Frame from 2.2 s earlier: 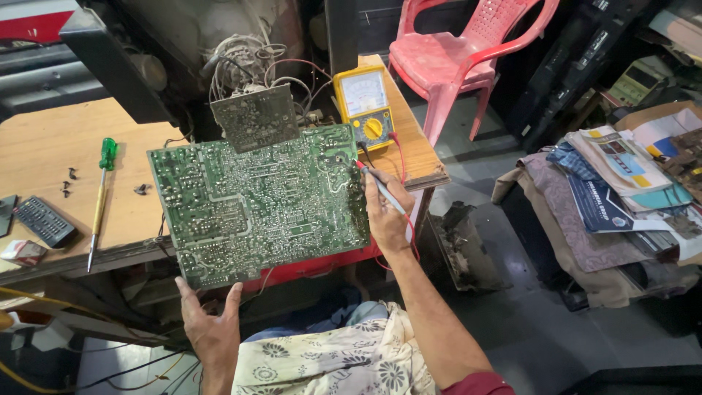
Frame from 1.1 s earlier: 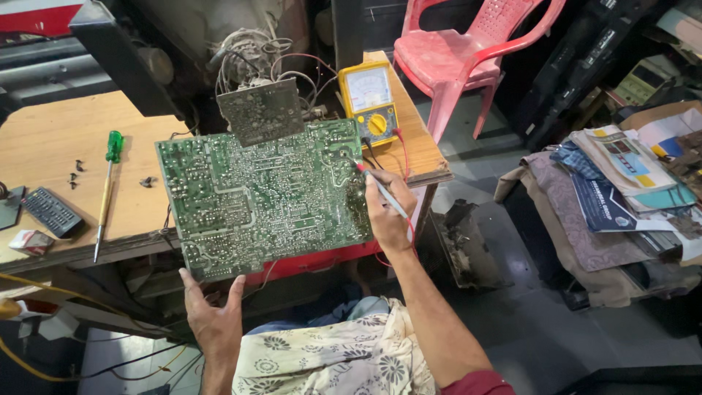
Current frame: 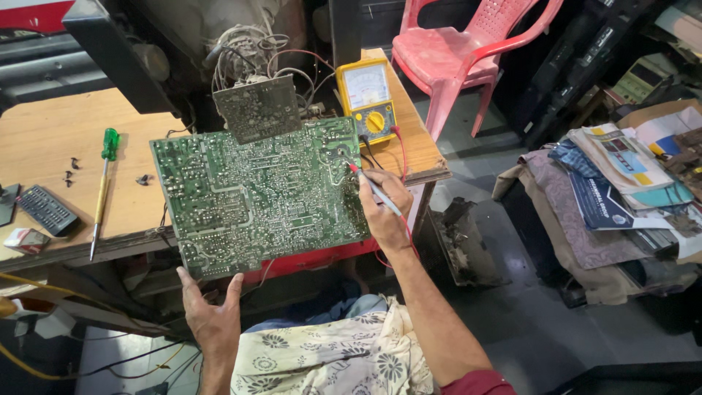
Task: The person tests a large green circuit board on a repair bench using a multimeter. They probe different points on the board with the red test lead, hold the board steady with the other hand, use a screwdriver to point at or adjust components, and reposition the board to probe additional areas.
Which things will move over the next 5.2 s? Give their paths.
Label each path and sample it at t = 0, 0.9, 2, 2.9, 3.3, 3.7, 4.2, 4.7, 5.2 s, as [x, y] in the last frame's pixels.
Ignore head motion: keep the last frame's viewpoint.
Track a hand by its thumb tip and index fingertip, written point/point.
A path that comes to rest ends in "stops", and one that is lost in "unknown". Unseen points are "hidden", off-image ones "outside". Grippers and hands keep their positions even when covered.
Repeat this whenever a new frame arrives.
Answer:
left hand: [241, 277]/[176, 267] [241, 277]/[177, 268] [235, 281]/[171, 272] [234, 280]/[169, 270] [234, 278]/[169, 269] [234, 280]/[171, 271] [256, 280]/[192, 258] [298, 250]/[289, 189] [288, 258]/[251, 191]

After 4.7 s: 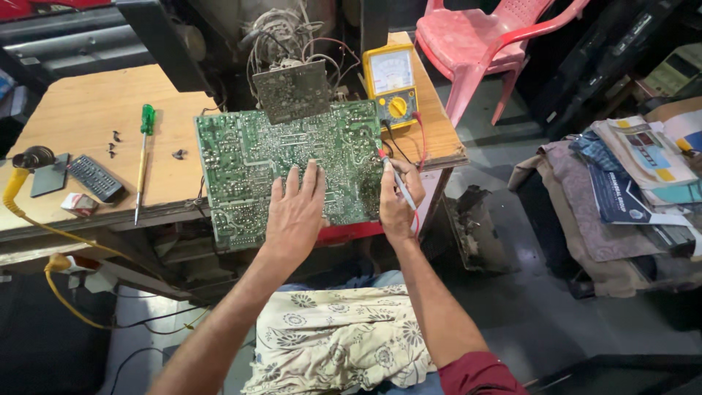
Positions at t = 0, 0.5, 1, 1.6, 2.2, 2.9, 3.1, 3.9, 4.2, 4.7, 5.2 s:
red-tipped grey multimeter probe: [400, 183] [402, 183] [399, 183] [397, 184] [415, 218] [411, 225] [411, 225] [405, 224] [404, 222] [406, 220] [399, 223]
left hand: [324, 223]/[319, 169] [315, 230]/[285, 169] [224, 111]/[229, 100] [239, 111]/[242, 106] [231, 111]/[242, 108] [228, 112]/[240, 109] [225, 110]/[240, 109] [228, 115]/[239, 112] stops
right hand: [387, 167]/[388, 164] [390, 166]/[391, 162] [388, 166]/[388, 163] [388, 169]/[388, 162] [407, 203]/[405, 200] [401, 212]/[400, 207] [400, 212]/[401, 202] [390, 209]/[392, 204] stops

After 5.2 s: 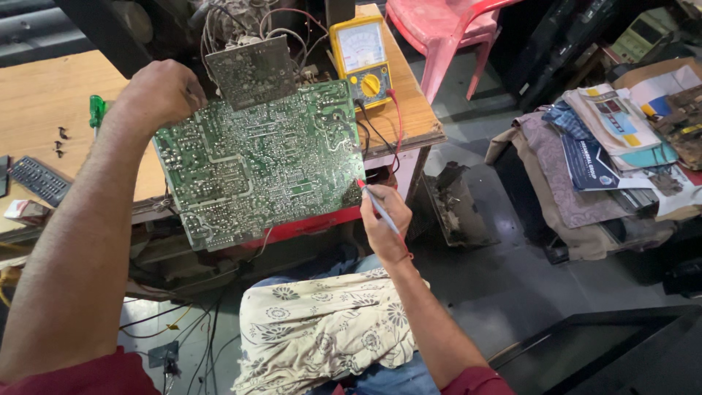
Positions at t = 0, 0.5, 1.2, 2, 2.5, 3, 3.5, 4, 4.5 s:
left hand: [191, 103]/[201, 98] [190, 102]/[202, 99] [190, 102]/[202, 97] [194, 104]/[200, 100] [189, 106]/[197, 101] [303, 231]/[284, 200] [295, 221]/[291, 189] [295, 219]/[289, 189] [310, 233]/[300, 218]

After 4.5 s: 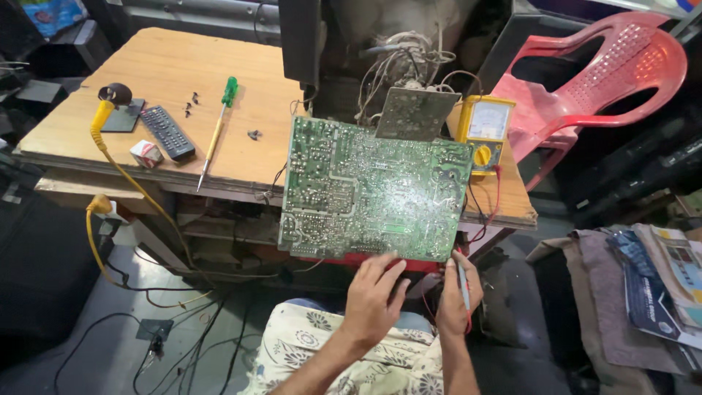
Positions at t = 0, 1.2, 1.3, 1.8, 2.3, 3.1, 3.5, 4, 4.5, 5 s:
large green circuit board: [375, 193] [369, 192] [370, 193] [367, 194] [367, 190] [359, 192] [359, 191] [352, 197] stops
red-tipped grey multimeter probe: [463, 284] [458, 290] [458, 290] [441, 294] [378, 294] [348, 304] [318, 297] [313, 299] [309, 300] [305, 298]
left hand: [402, 283]/[399, 264] [367, 260]/[375, 262] [366, 260]/[375, 262] [365, 260]/[374, 263] [363, 261]/[372, 263] [312, 274]/[342, 264] [277, 262]/[341, 261] [263, 260]/[336, 265] stops
right hand: [451, 262]/[453, 252] [444, 265]/[446, 255] [448, 267]/[450, 257] [443, 279]/[441, 257] [367, 277]/[371, 267] [334, 289]/[339, 280] [307, 288]/[309, 275] [301, 292]/[305, 274] [296, 293]/[302, 280] [292, 291]/[294, 280]

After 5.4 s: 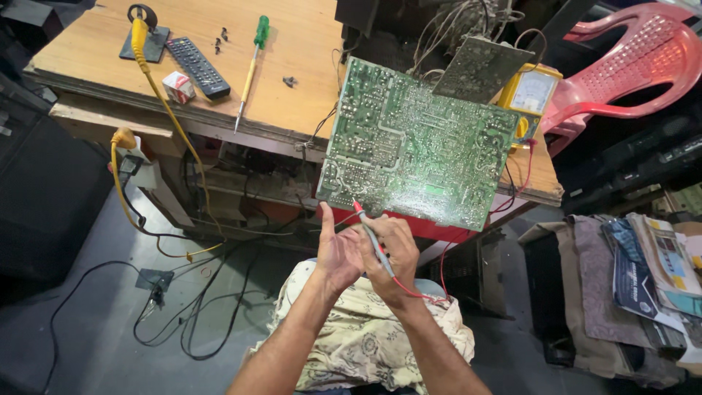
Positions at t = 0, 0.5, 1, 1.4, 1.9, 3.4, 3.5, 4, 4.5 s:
red-tipped grey multimeter probe: [374, 240] [374, 234] [368, 231] [367, 229] [366, 222] [363, 227] stops
left hand: [318, 205]/[382, 218] [318, 205]/[372, 225] [317, 208]/[372, 220] [316, 208]/[371, 220] [315, 208]/[372, 221] [315, 209]/[365, 212] stops
right hand: [360, 235]/[367, 220] [362, 229]/[370, 215] [357, 224]/[365, 211] [355, 222]/[363, 209] [354, 215]/[362, 203] [352, 218]/[358, 204] stops

